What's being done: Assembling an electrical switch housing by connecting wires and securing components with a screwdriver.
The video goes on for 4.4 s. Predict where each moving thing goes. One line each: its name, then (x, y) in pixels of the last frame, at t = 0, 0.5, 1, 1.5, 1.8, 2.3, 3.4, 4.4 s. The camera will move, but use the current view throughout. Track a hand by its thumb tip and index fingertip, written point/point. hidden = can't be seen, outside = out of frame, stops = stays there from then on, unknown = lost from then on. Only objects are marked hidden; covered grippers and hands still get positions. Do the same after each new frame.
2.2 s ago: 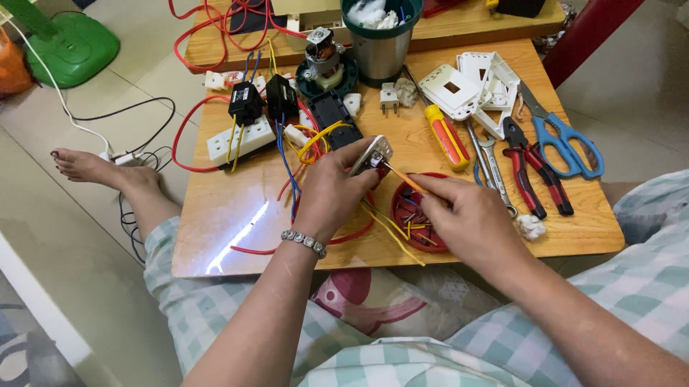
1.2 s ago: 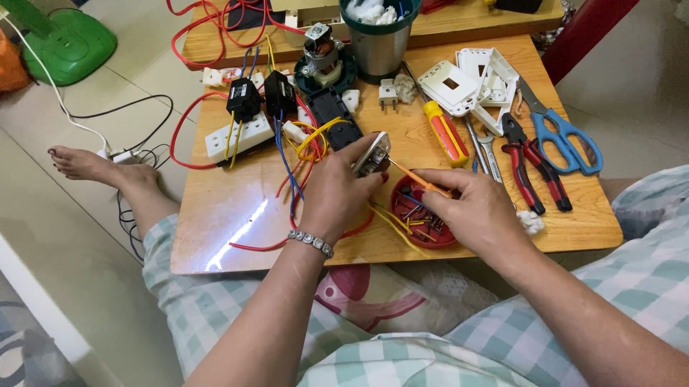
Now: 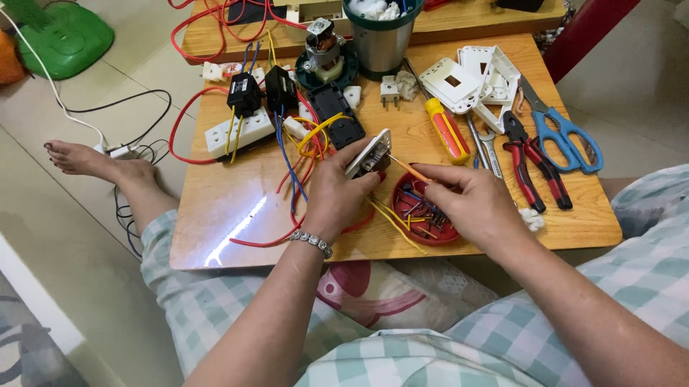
small orange screwdriver: (422, 177) (425, 188) (432, 193) (433, 194) (426, 182) (425, 184) (426, 184) (428, 179)
right hand: (430, 196)/(416, 173) (432, 191)/(419, 182) (431, 191)/(417, 188) (431, 190)/(417, 184) (427, 201)/(415, 176) (427, 200)/(417, 179) (428, 199)/(417, 178) (432, 191)/(422, 174)

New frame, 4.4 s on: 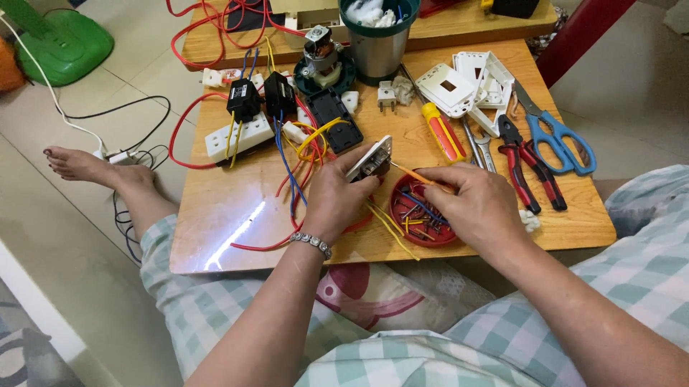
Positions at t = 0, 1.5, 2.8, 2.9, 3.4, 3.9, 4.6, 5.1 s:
white socket plate with yellow wires: (371, 159) (381, 159) (385, 103) (385, 102) (383, 96) (381, 94) (379, 94) (378, 114)
small orange screwdriver: (425, 181) (434, 157) (422, 140) stops
yellow-handled knife: (486, 4) (486, 4) (486, 4) outside (465, 37) (472, 46) (522, 40) (482, 189)
left hand: (374, 184)/(372, 146) (384, 154)/(372, 139) (385, 100)/(375, 91) (384, 100)/(374, 91) (384, 92)/(372, 84) (380, 85)/(360, 84) (386, 100)/(368, 78) (390, 117)/(368, 98)
right hand: (430, 193)/(420, 176) (439, 169)/(437, 148) outside outside (466, 13)/(467, 26) (453, 44)/(478, 37) outside/(510, 3) (483, 133)/(464, 133)

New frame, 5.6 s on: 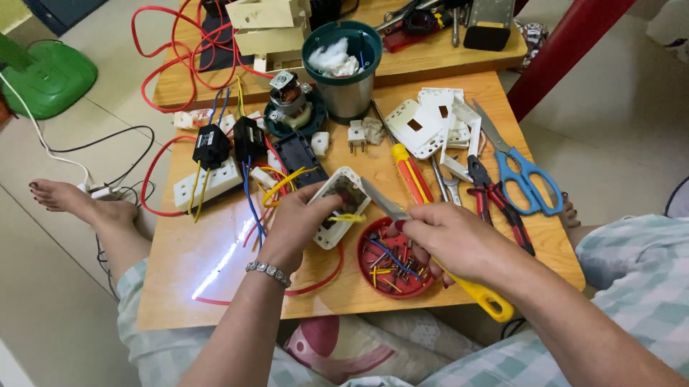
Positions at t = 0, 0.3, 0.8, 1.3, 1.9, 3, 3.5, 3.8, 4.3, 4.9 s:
white socket plate with yellow wires: (339, 204) (340, 208) (335, 209) (334, 207) (334, 186) (337, 196) (335, 187) (340, 196) (338, 188) (346, 180)
yellow-handled knife: (441, 261) (435, 260) (433, 263) (432, 264) (435, 248) (380, 210) (431, 248) (391, 214) (440, 252) (442, 258)
left hand: (343, 202)/(336, 187) (353, 207)/(341, 190) (346, 217)/(336, 194) (343, 220)/(337, 193) (339, 206)/(336, 170) (341, 213)/(335, 182) (342, 207)/(336, 171) (348, 216)/(342, 184) (342, 209)/(341, 173) (353, 202)/(347, 166)
right hand: (412, 231)/(404, 246) (407, 237)/(397, 248) (402, 239)/(399, 264) (404, 241)/(398, 244) (396, 215)/(366, 227) (405, 218)/(394, 206) (402, 225)/(392, 234) (412, 225)/(405, 225) (407, 219)/(389, 230) (402, 212)/(395, 225)

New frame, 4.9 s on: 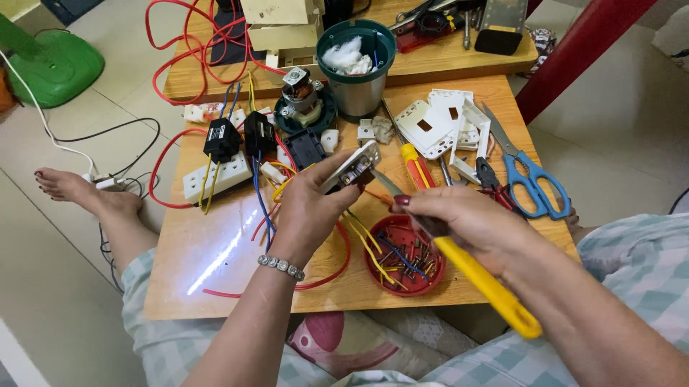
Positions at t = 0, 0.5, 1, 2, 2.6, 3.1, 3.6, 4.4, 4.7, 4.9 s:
white socket plate with yellow wires: (352, 170) (354, 169) (358, 178) (364, 180) (364, 176) (368, 183) (373, 178) (379, 195) (374, 194) (370, 191)
yellow-handled knife: (450, 248) (447, 251) (398, 200) (459, 259) (450, 263) (498, 243) (468, 262) (437, 182) (470, 218) (457, 221)
left hand: (359, 192)/(353, 156) (361, 189)/(356, 150) (361, 200)/(360, 164) (367, 203)/(369, 163) (367, 196)/(366, 154) (372, 204)/(374, 163) (373, 201)/(380, 156) (379, 195)/(374, 172) (369, 187)/(368, 178) (370, 183)/(369, 178)
right hand: (408, 202)/(401, 215) (398, 190)/(383, 198) (404, 218)/(402, 206) (410, 204)/(406, 209) (410, 188)/(387, 204) (410, 200)/(407, 194) (412, 200)/(397, 207) (432, 166)/(420, 162) (437, 167)/(434, 161) (441, 167)/(434, 161)

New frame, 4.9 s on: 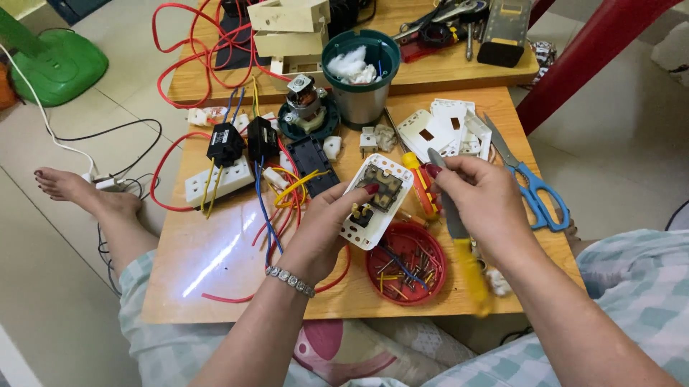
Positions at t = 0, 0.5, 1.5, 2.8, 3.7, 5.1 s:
white socket plate with yellow wires: (372, 200) (357, 194) (347, 206) (378, 201) (404, 199) (427, 184)
yellow-handled knife: (459, 232) (449, 254) (438, 244) (426, 280) stops
red dish of screws and wire scraps: (406, 264) (406, 264) (406, 264) (406, 264) (406, 264) (385, 229)
left hand: (373, 192)/(370, 186) (341, 178)/(351, 178) (331, 194)/(344, 196) (367, 179)/(377, 191) (364, 195)/(371, 189) (344, 217)/(352, 205)
right hand: (443, 178)/(436, 171) (417, 183)/(415, 180) (426, 211)/(419, 186) (396, 210)/(412, 172) (413, 205)/(434, 179) (438, 190)/(465, 172)

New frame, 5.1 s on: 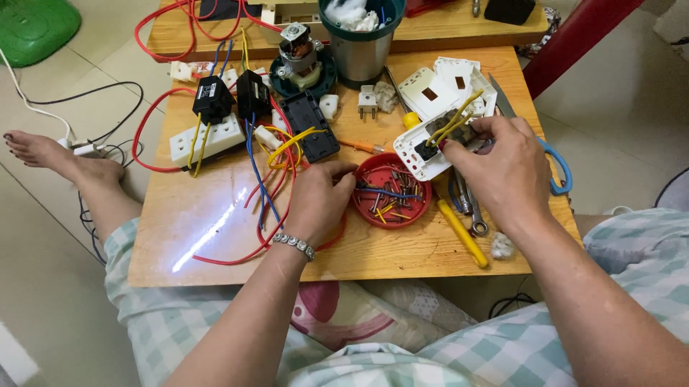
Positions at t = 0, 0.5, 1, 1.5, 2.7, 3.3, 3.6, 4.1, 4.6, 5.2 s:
white socket plate with yellow wires: (436, 144) (431, 147) (428, 155) (426, 156) (420, 156) (393, 171) (392, 171) (391, 166) (394, 160) (396, 158)
left hand: (348, 178)/(357, 167) (349, 179)/(357, 170) (350, 179)/(356, 169) (351, 180)/(355, 169) (351, 179)/(356, 169) (391, 176)/(383, 160) (394, 176)/(385, 158) (392, 176)/(383, 146) (397, 177)/(385, 141) (395, 178)/(388, 138)
right hand: (449, 148)/(477, 131) (445, 153)/(468, 131) (436, 156)/(462, 130) (437, 160)/(460, 130) (430, 160)/(454, 145) (396, 177)/(418, 143) (401, 180)/(418, 143) (402, 178)/(416, 142) (406, 172)/(417, 135) (410, 175)/(423, 135)

